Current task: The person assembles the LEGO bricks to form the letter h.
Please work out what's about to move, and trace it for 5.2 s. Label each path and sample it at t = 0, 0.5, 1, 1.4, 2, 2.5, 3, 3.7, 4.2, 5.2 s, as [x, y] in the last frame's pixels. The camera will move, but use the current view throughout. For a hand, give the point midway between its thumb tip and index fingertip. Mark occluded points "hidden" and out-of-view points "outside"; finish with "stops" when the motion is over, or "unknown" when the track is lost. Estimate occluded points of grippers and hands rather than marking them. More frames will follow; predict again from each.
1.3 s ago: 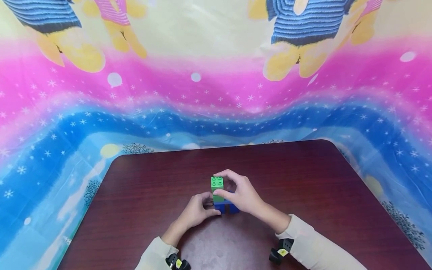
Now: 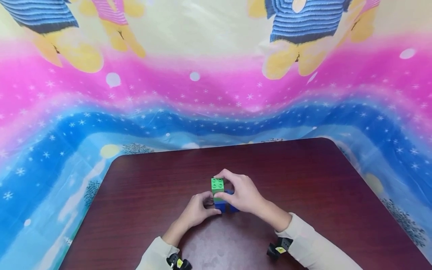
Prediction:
green square LEGO brick: [218, 186] [217, 186] [217, 185] [218, 185] [218, 185] [218, 185] [218, 186] [217, 176] [217, 164] [220, 161]
blue and green LEGO assembly: [225, 203] [225, 203] [225, 203] [225, 203] [225, 203] [225, 203] [227, 201] [226, 196] [226, 191] [227, 189]
left hand: [221, 209] [221, 208] [224, 203] [218, 202] [211, 199] [217, 197] [219, 198] [219, 192] [218, 184] [220, 189]
right hand: [216, 188] [217, 190] [217, 190] [222, 189] [245, 190] [242, 195] [239, 198] [239, 194] [238, 189] [240, 189]

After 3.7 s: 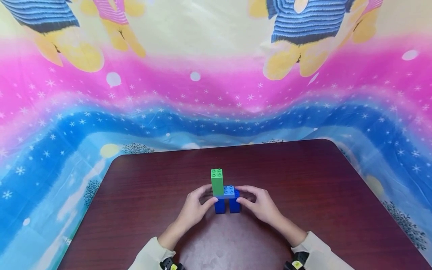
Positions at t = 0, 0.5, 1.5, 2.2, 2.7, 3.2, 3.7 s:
green square LEGO brick: [217, 176] [217, 165] [220, 162] [220, 168] [220, 165] [220, 160] [221, 160]
blue and green LEGO assembly: [226, 197] [226, 192] [227, 190] [228, 192] [229, 189] [229, 183] [229, 182]
left hand: [219, 193] [218, 185] [220, 189] [221, 191] [222, 186] [222, 181] [222, 180]
right hand: [238, 195] [238, 190] [239, 190] [240, 191] [241, 185] [241, 180] [241, 179]

